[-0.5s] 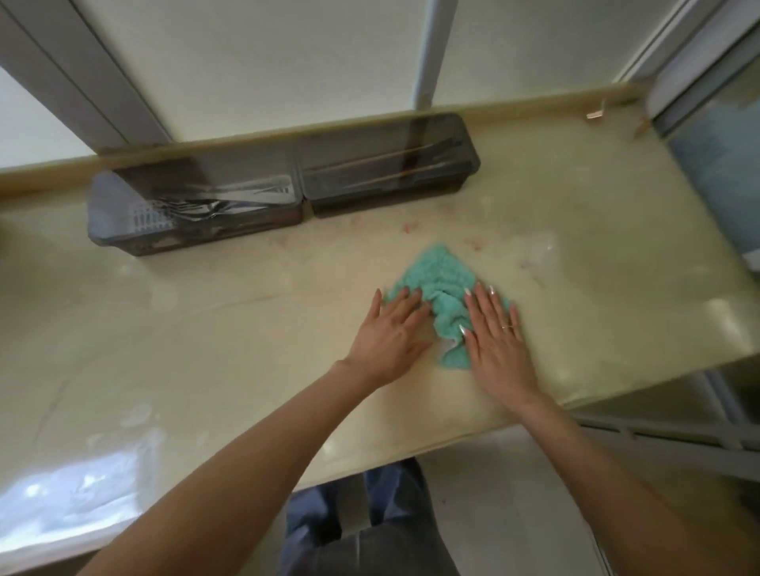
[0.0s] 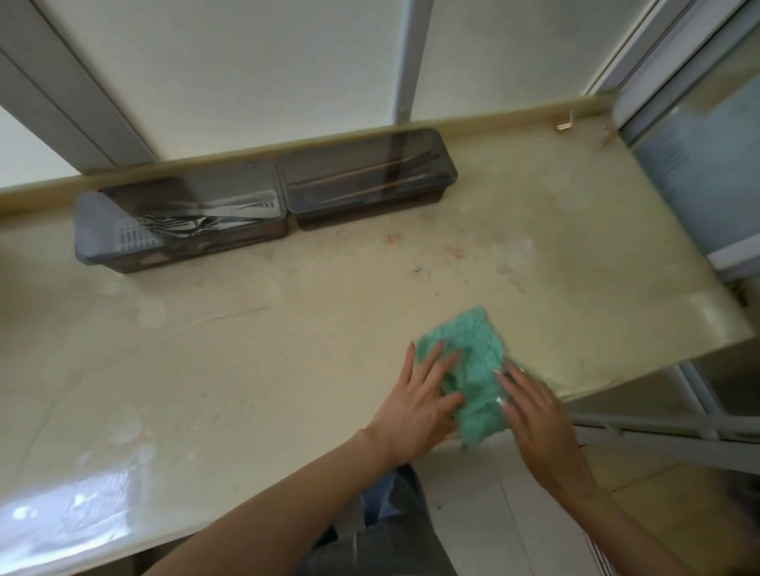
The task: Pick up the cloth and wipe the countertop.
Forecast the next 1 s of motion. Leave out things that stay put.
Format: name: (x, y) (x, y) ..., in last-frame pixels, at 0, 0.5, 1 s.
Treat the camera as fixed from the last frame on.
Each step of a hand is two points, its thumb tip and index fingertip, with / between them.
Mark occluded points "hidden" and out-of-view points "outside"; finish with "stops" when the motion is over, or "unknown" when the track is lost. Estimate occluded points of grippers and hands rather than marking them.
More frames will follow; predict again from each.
green cleaning cloth: (468, 366) (492, 361) (502, 374)
left hand: (453, 430)/(454, 405) (482, 450)/(487, 445) (459, 407)/(451, 360)
right hand: (501, 402)/(499, 370) (517, 323)/(523, 322) (555, 415)/(568, 391)

